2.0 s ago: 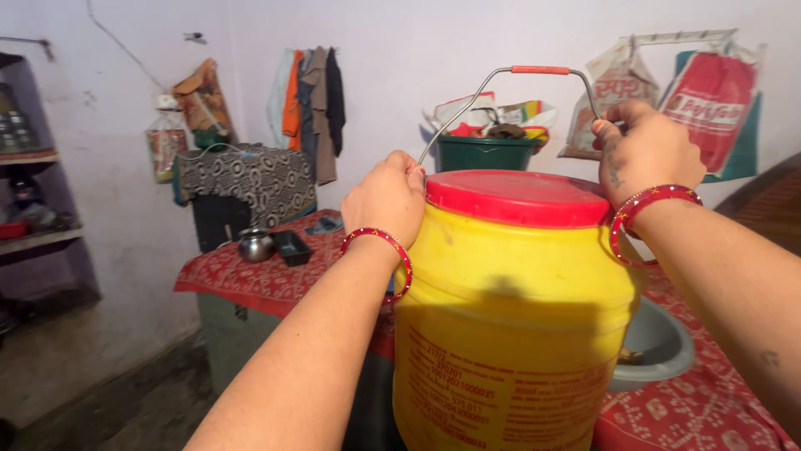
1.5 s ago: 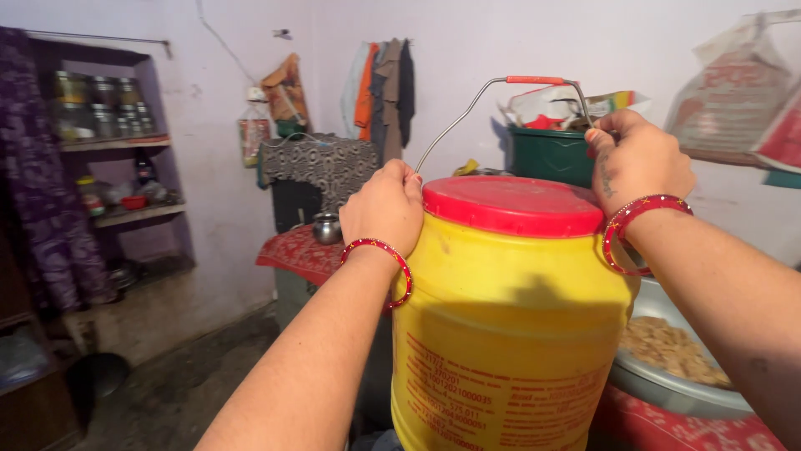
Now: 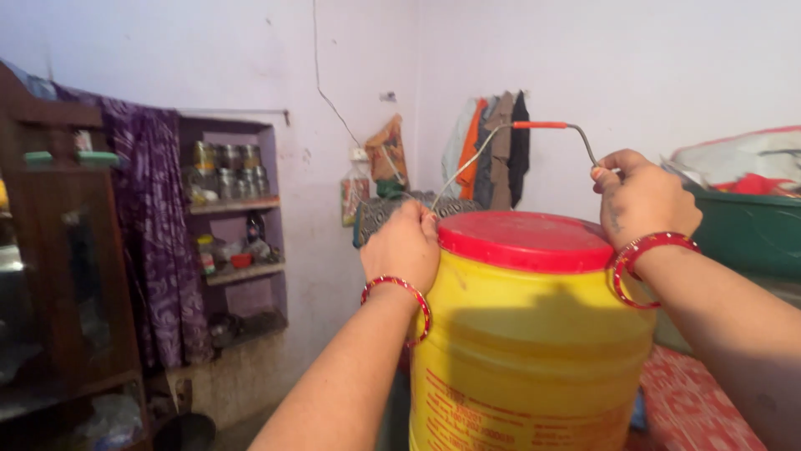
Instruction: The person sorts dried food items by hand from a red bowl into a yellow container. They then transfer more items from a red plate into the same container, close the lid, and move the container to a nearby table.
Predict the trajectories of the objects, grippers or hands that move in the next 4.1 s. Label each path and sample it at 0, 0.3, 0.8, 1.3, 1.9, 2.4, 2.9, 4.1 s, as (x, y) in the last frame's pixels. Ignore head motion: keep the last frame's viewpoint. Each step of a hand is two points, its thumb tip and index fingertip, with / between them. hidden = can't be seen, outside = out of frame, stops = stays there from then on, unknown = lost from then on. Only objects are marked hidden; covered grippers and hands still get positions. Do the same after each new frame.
yellow container with red lid: (528, 351) (502, 310) (489, 257) (453, 209) (448, 221) (439, 234) (436, 239) (443, 248)
left hand: (431, 215)/(424, 219) (416, 195)/(413, 200) (424, 163)/(419, 168) (409, 141)/(407, 144) (411, 164)/(412, 170) (417, 196)/(415, 201) (418, 200)/(418, 204) (432, 207)/(419, 219)
right hand: (600, 170)/(602, 174) (574, 152)/(575, 155) (558, 122)/(563, 125) (519, 104)/(525, 104) (500, 136)/(510, 136) (485, 176)/(492, 177) (483, 181)/(491, 183) (479, 217)/(497, 226)

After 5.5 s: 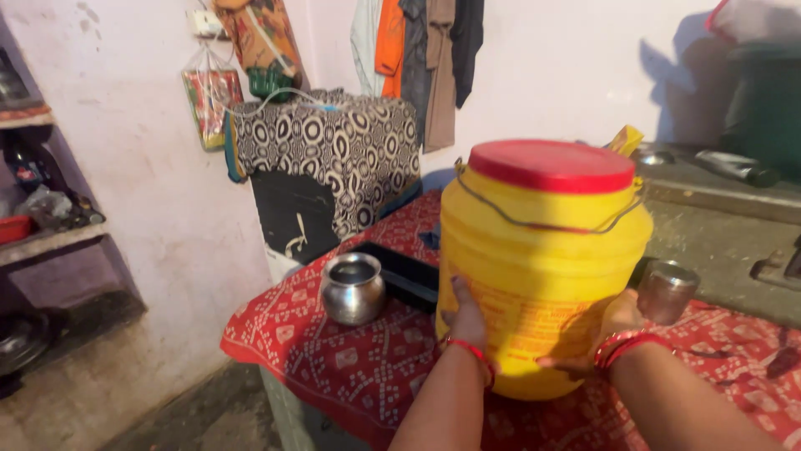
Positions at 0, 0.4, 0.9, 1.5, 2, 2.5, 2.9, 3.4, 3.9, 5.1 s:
yellow container with red lid: (542, 269) (527, 253) (532, 256) (547, 246) (702, 306) (702, 306) (702, 306) (702, 306) hidden hidden
left hand: (457, 276)/(441, 317) (455, 266)/(446, 302) (466, 274)/(454, 309) (483, 262)/(452, 282) (550, 218)/(487, 233) (792, 160)/(642, 186) outside unknown
right hand: (633, 286)/(586, 324) (617, 284)/(573, 309) (611, 289)/(576, 306) (644, 273)/(641, 300) (763, 228)/(730, 274) outside unknown

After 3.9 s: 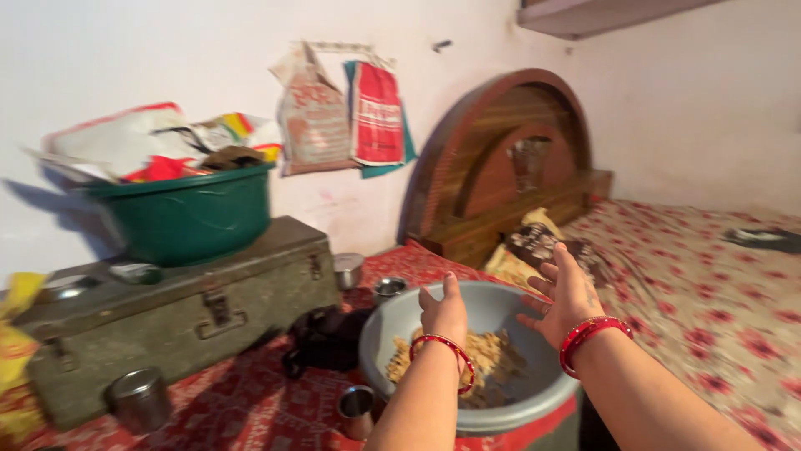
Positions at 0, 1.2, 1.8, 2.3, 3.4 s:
large grey basin with dried food: (469, 357) (469, 357) (470, 325) (529, 306) (710, 250)
left hand: (449, 274)/(419, 287) (482, 331)/(449, 335) (460, 347)/(437, 330) (478, 341)/(458, 323) (622, 275)/(571, 281)
right hand: (557, 247)/(543, 266) (555, 303)/(564, 315) (526, 352)/(534, 357) (596, 335)/(604, 338) outside

